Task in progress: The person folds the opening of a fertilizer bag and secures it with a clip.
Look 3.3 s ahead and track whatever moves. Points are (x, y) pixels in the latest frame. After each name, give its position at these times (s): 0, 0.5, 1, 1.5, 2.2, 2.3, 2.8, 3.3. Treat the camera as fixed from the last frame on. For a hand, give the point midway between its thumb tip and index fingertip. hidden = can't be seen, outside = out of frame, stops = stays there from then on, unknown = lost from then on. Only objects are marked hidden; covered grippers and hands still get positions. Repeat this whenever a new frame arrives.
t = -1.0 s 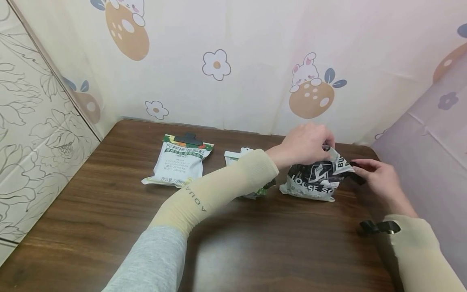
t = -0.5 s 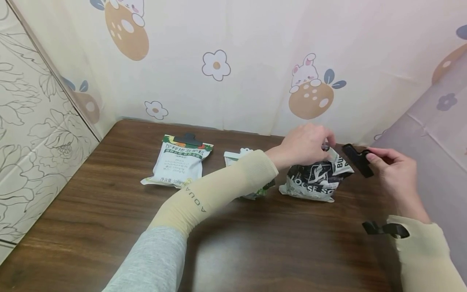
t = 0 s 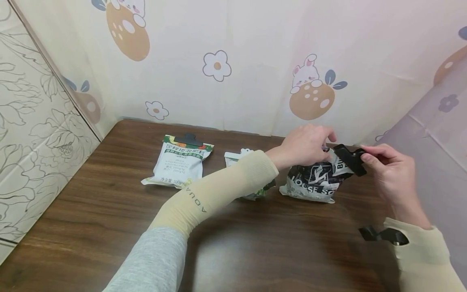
black and white fertilizer bag: (314, 178) (315, 178) (313, 176) (313, 173) (310, 166) (310, 166) (310, 166) (309, 174)
black bag clip: (351, 159) (346, 159) (341, 161) (340, 159) (335, 151) (333, 150) (329, 149) (323, 153)
left hand: (342, 150) (340, 152) (336, 154) (328, 151) (308, 141) (306, 139) (301, 135) (294, 143)
right hand: (370, 150) (364, 151) (358, 152) (356, 152) (349, 157) (347, 156) (343, 156) (336, 163)

